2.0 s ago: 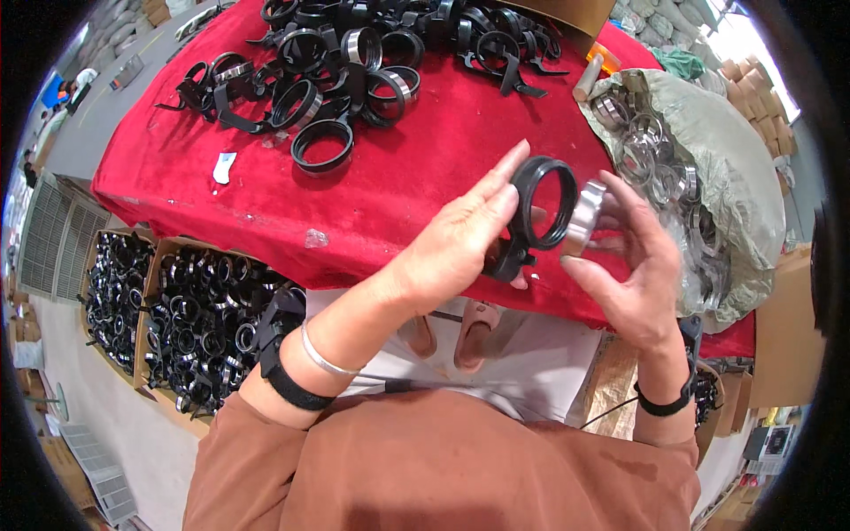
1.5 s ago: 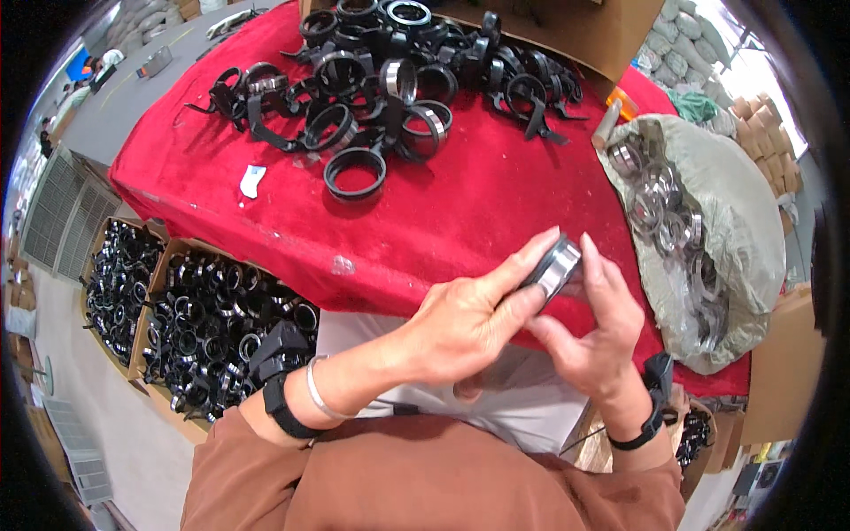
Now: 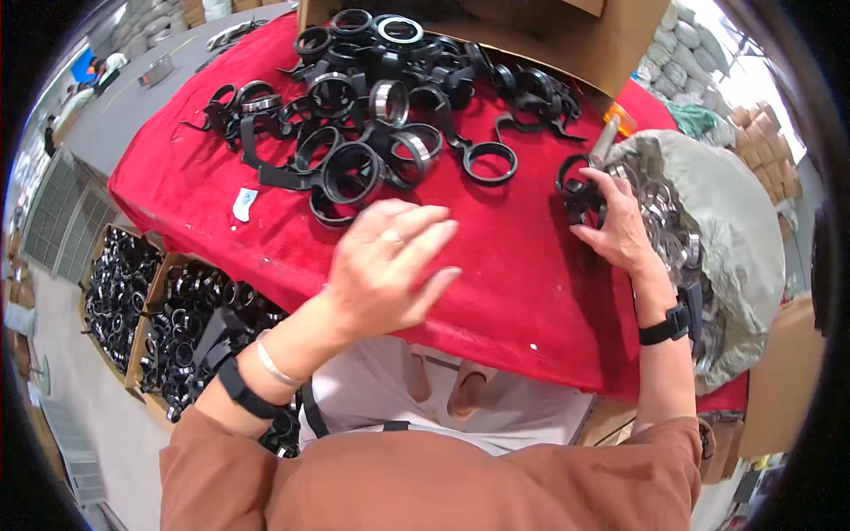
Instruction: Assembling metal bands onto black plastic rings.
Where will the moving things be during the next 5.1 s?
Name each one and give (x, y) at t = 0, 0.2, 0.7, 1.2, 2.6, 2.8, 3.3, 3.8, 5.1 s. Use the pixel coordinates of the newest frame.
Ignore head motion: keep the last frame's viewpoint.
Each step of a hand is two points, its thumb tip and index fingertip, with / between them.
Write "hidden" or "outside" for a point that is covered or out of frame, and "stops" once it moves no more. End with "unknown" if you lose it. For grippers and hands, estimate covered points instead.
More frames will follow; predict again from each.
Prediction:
black plastic ring with handle: (576, 177) (608, 180) (536, 214) (472, 228) (519, 255) (551, 270) (549, 262) (541, 259) (443, 171)
silver metal band: hidden hidden hidden hidden (586, 318) (573, 336) (561, 313) (550, 309) (455, 169)
black plastic ring with handle: (579, 199) (610, 220) (578, 219) (532, 197) stops
black plastic ring with handle: (584, 210) (619, 240) (609, 258) (561, 223) stops
left hand: (439, 263)/(441, 216) (539, 253)/(532, 217) (502, 208)/(520, 224) (450, 214)/(481, 228) (535, 271)/(539, 273) (559, 300)/(560, 291) (576, 301)/(562, 300) (565, 275)/(556, 283) (449, 209)/(446, 141)
right hand: (586, 227)/(592, 172) (605, 220)/(619, 175) (595, 261)/(606, 235) (633, 219)/(655, 211) (611, 302)/(615, 294) (601, 313)/(602, 312) (563, 346)/(590, 291) (563, 329)/(564, 294) (514, 255)/(533, 200)

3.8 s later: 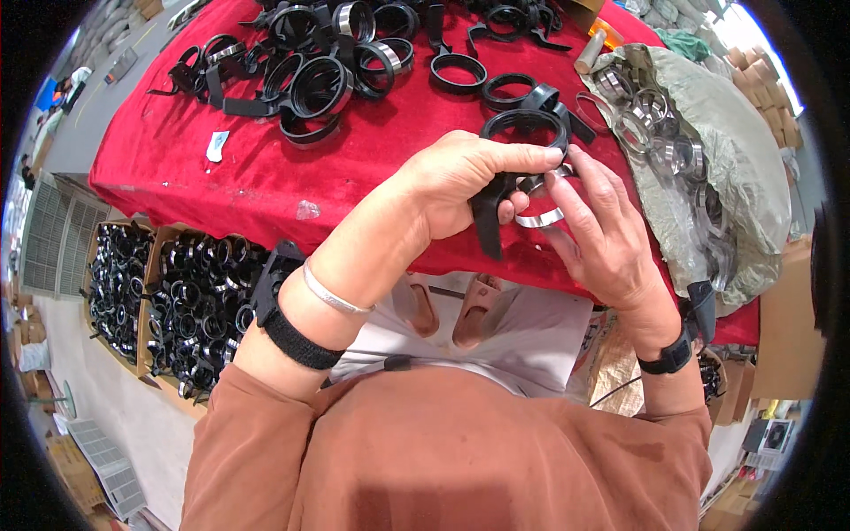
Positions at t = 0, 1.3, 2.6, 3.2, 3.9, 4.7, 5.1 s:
black plastic ring with handle: (525, 137) (405, 62) (308, 29) stops
silver metal band: (545, 198) (420, 63) (327, 29) stops
black plastic ring with handle: (458, 73) (458, 73) (436, 117) (514, 124) (560, 133) (515, 145) (522, 158)
silver metal band: (595, 113) (595, 113) (596, 92) (584, 189) (560, 205) (561, 155) (524, 151)
left hand: (553, 150)/(546, 165) (416, 98)/(404, 35) (460, 155)/(445, 142) (541, 179)/(534, 156) (544, 200)/(539, 157) (522, 200)/(511, 150) (504, 215)/(495, 145)
right hand: (563, 223)/(556, 173) (494, 138)/(506, 81) (585, 116)/(606, 72) (564, 230)/(621, 159) (557, 235)/(597, 183) (548, 196)/(582, 118) (512, 193)/(551, 118)

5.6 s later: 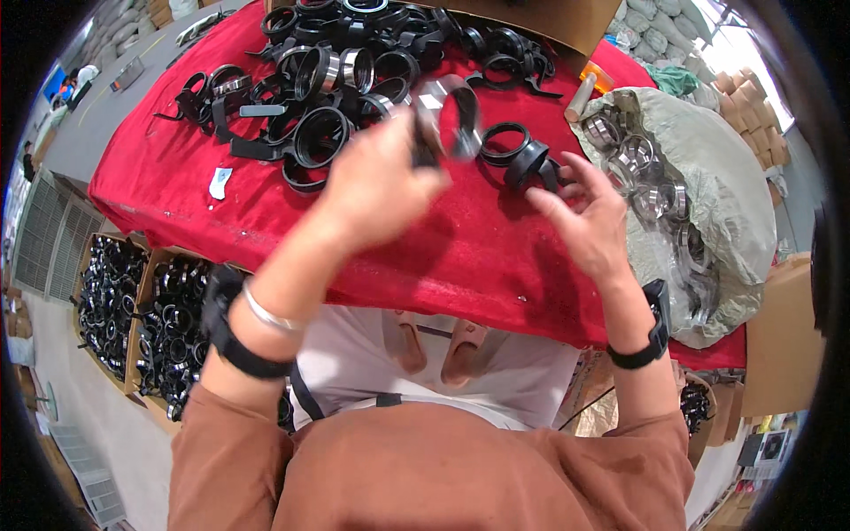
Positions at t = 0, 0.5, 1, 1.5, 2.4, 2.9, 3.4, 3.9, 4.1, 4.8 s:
black plastic ring with handle: (440, 122) (385, 75) stops
silver metal band: (449, 118) hidden hidden hidden (390, 87) stops
black plastic ring with handle: (503, 143) (493, 145) (481, 99) (439, 88) (492, 154) (462, 115) (456, 154) (428, 172) (381, 166) (427, 158)
black plastic ring with handle: (527, 165) (523, 188) (514, 147) (532, 173) (561, 157) stops
silver metal band: hidden hidden hidden hidden (535, 187) (469, 121) (504, 184) (475, 160) (471, 160) (493, 211)
silver metal band: hidden hidden hidden hidden (539, 197) (474, 127) (511, 192) (483, 208) (469, 213) (469, 213)
silver metal band: hidden hidden hidden hidden (597, 199) (582, 203) (573, 219) (534, 201) (528, 207) (528, 207)
left hand: (442, 175)/(431, 133) (497, 147)/(496, 167) (465, 79)/(489, 100) (407, 80)/(455, 78) (488, 163)/(516, 164) (496, 138)/(496, 136) (459, 166)/(478, 175) (439, 171)/(449, 179) (408, 169)/(413, 176) (459, 208)/(434, 167)
right hand: (531, 205)/(560, 163) (526, 214)/(532, 200) (541, 189)/(538, 176) (574, 189)/(574, 179) (595, 222)/(588, 213) (598, 208)/(588, 206) (599, 215)/(586, 212) (538, 177)/(542, 149) (507, 177)/(498, 160) (549, 207)/(530, 195)

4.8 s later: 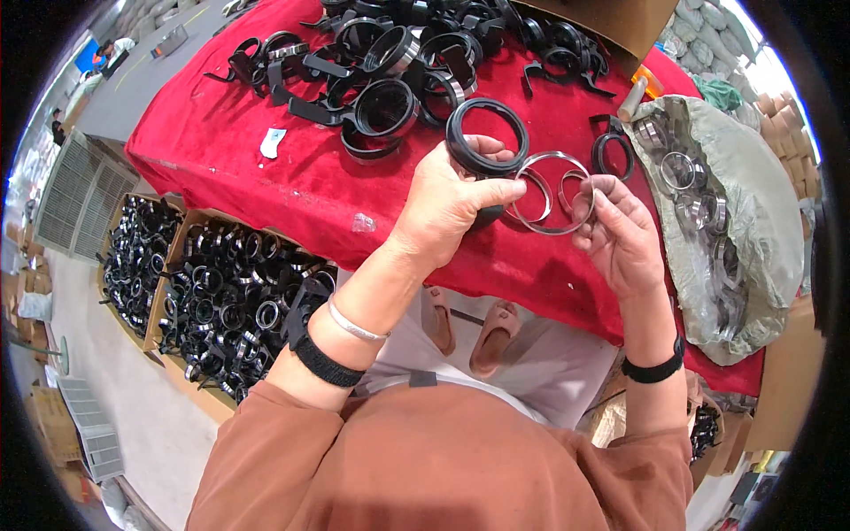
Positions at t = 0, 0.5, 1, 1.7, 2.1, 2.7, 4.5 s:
black plastic ring with handle: (487, 137) (507, 149) (537, 171) (400, 25) (380, 49) stops
black plastic ring with handle: (612, 157) (612, 157) (612, 157) (612, 157) (612, 157) (609, 157) (500, 201)
silver metal band: (552, 192) (556, 209) (541, 171) (410, 24) (367, 44) stops
silver metal band: (526, 196) (526, 196) (526, 196) (526, 196) (525, 190) (575, 195) (575, 195)
silver metal band: (579, 196) (579, 196) (579, 196) (579, 196) (579, 196) (579, 196) (614, 265)
left hand: (519, 187)/(496, 146) (535, 206)/(515, 155) (501, 147)/(529, 136) (420, 55)/(398, 20) (465, 105)/(463, 73) (548, 181)/(538, 160) (447, 186)/(478, 183)
right hand: (603, 196)/(585, 183) (554, 241)/(571, 168) (541, 216)/(566, 126) (572, 185)/(586, 144) (539, 221)/(541, 213) (627, 172)/(631, 194) (611, 293)/(625, 241)

